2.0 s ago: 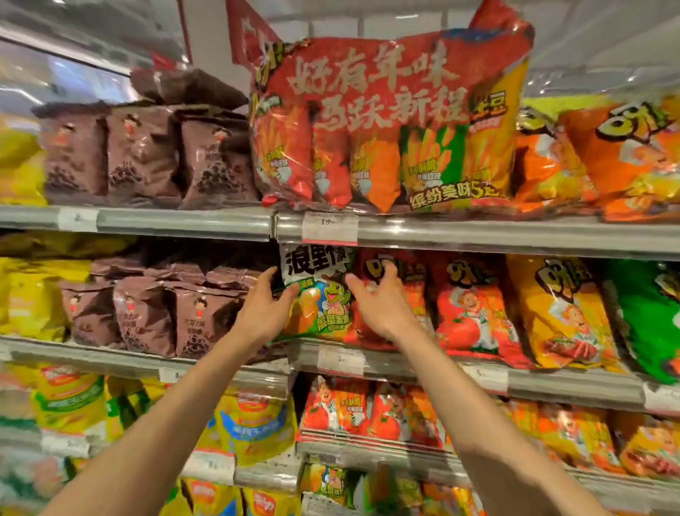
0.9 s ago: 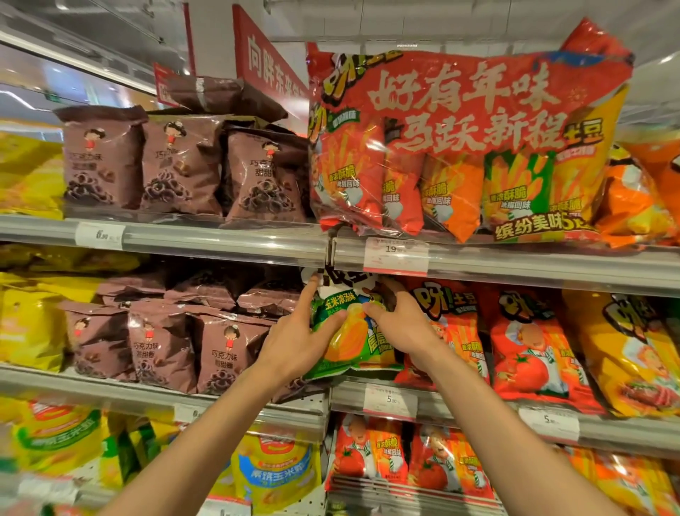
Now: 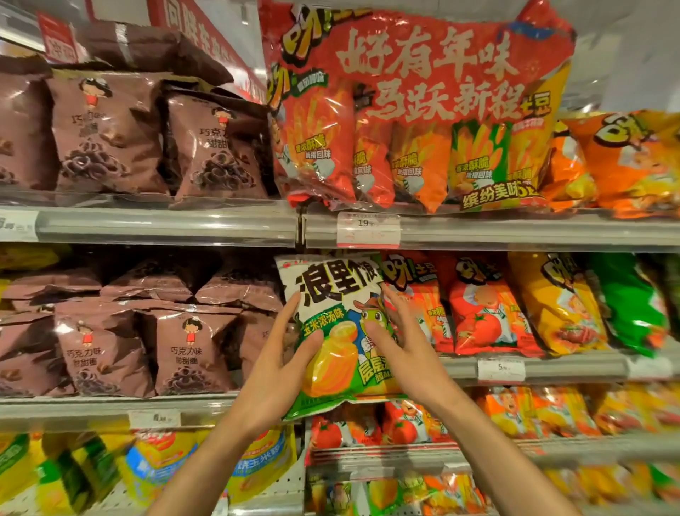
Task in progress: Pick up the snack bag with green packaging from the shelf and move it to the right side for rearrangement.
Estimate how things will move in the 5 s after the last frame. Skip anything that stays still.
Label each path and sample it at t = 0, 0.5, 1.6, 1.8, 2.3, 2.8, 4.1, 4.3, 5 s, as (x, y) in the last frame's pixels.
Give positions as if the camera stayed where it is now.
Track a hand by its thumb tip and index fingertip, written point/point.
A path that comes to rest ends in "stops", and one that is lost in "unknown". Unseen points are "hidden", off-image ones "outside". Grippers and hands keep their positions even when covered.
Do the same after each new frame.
green and white corn chip bag: (338, 330) (527, 371) outside outside outside outside outside outside outside
left hand: (321, 330)/(301, 288) (512, 370)/(495, 317) outside outside outside outside outside outside outside
right hand: (367, 319)/(383, 280) (579, 368)/(589, 325) outside outside outside outside outside outside outside

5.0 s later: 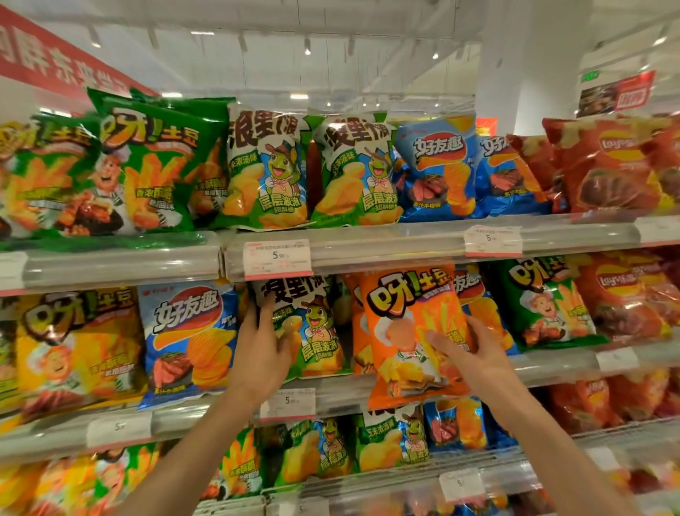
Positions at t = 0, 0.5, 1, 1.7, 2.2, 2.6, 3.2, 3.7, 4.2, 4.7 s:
orange potato stick bag: (414, 332) (368, 366) (119, 402) outside outside outside outside outside outside outside
green and white corn chip bag: outside outside outside outside outside (11, 352) outside outside (13, 394) outside
left hand: (290, 330)/(272, 291) (346, 375)/(319, 319) (40, 433)/(8, 363) outside outside outside outside outside outside outside
right hand: (432, 331)/(453, 312) (391, 372)/(401, 345) (122, 412)/(174, 375) outside outside outside outside outside outside outside

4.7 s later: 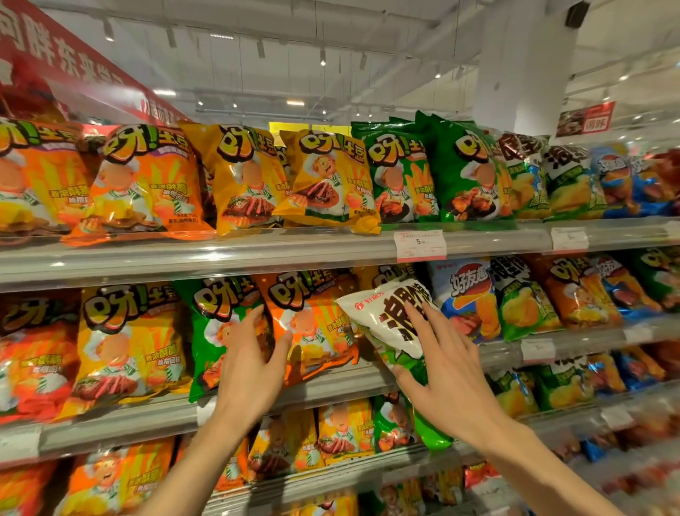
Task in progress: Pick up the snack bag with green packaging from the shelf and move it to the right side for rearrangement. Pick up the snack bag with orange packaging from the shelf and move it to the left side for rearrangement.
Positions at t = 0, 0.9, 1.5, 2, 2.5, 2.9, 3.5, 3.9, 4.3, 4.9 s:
green and white corn chip bag: (406, 346) outside (671, 315) (660, 292) (671, 287) (642, 284) (572, 284) (577, 287) stops
orange potato stick bag: (574, 289) (574, 289) (574, 289) (574, 289) (597, 289) (580, 296) (544, 309) (549, 307) (558, 323) (463, 332)
left hand: (292, 329)/(262, 301) (650, 325)/(648, 317) (634, 288)/(630, 281) (611, 288)/(575, 264) (633, 277)/(595, 252) (627, 288)/(594, 256) (609, 309)/(566, 277) (612, 307)/(574, 274) (625, 322)/(597, 286) (548, 339)/(496, 297)
right hand: (394, 362)/(413, 299) outside outside (659, 294)/(669, 256) (670, 283)/(679, 250) (639, 281)/(645, 246) (559, 289)/(561, 266) (603, 287)/(582, 266) (609, 309)/(584, 292) (519, 312)/(501, 288)

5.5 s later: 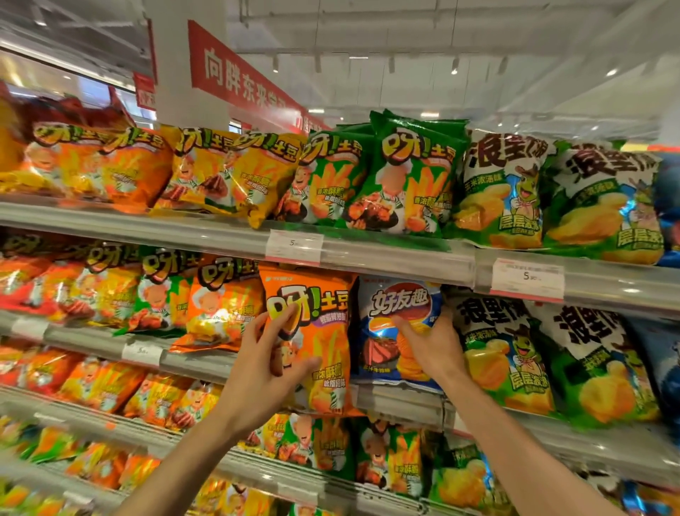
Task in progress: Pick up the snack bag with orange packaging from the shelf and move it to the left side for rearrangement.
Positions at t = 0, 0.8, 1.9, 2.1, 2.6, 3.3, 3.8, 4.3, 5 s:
orange potato stick bag: (310, 338) (387, 330) stops
blue chip bag: (398, 332) (521, 377) (543, 394) (633, 410) outside outside outside outside outside
left hand: (317, 360)/(296, 303) (402, 333)/(381, 287) (537, 400)/(491, 323) (626, 414)/(570, 332) outside outside outside outside outside
right hand: (396, 314)/(436, 306) (523, 346)/(566, 322) (560, 372)/(582, 359) (659, 381)/(679, 356) outside outside outside outside outside

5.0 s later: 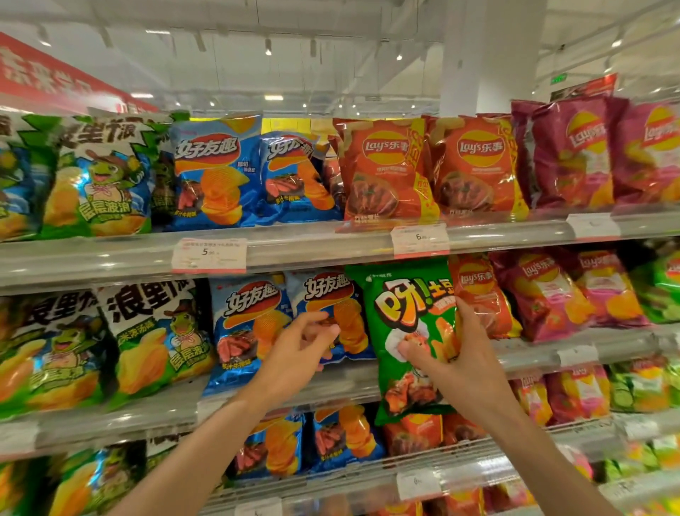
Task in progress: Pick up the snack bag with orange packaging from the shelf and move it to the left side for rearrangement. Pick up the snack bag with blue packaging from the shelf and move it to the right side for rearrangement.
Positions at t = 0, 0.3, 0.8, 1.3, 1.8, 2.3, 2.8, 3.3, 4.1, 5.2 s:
green potato stick bag: (414, 338) (337, 361) outside outside outside outside outside outside outside outside
left hand: (335, 325)/(329, 314) (288, 326)/(286, 320) outside outside unknown
right hand: (403, 346)/(441, 295) (324, 377)/(361, 307) outside/(5, 375) unknown

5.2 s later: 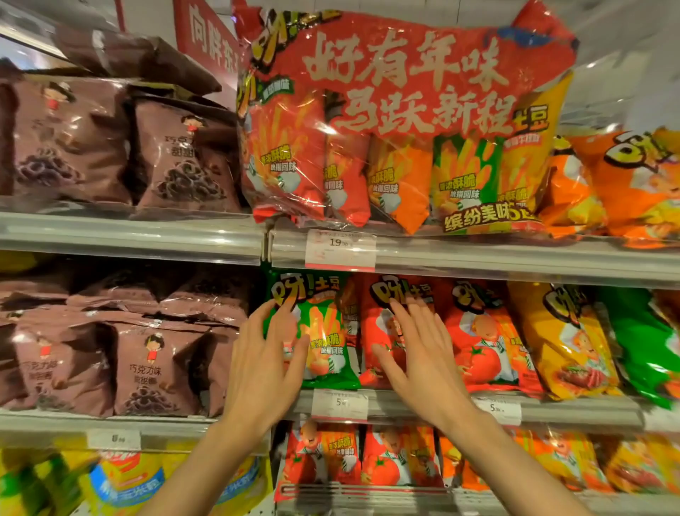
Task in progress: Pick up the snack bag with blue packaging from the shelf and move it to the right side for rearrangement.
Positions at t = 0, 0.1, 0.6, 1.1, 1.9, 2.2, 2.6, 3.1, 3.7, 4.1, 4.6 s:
green potato stick bag: (316, 330) (312, 331) (312, 331) (312, 331) (312, 331) (312, 331) (312, 331) (312, 331) (300, 325) (295, 328) (412, 337)
red tomato potato stick bag: (487, 338) (487, 338) (487, 338) (487, 338) (504, 337) (507, 338) (459, 360) (297, 385) (196, 370) (187, 371) (296, 348)
left hand: (304, 337)/(292, 301) (320, 342)/(308, 308) (489, 352)/(463, 315) (506, 337)/(476, 305) (523, 328)/(470, 294) (518, 327)/(476, 291) (470, 360)/(447, 295) (289, 412)/(277, 324) (188, 403)/(165, 329) (173, 400)/(145, 334) (294, 363)/(268, 307)
right hand: (378, 342)/(394, 299) (403, 335)/(428, 295) (526, 345)/(527, 314) (556, 339)/(540, 317) (566, 326)/(553, 308) (575, 320)/(561, 306) (513, 328)/(515, 306) (352, 332)/(375, 286) (266, 355)/(316, 304) (266, 352)/(308, 287) (401, 358)/(436, 280)

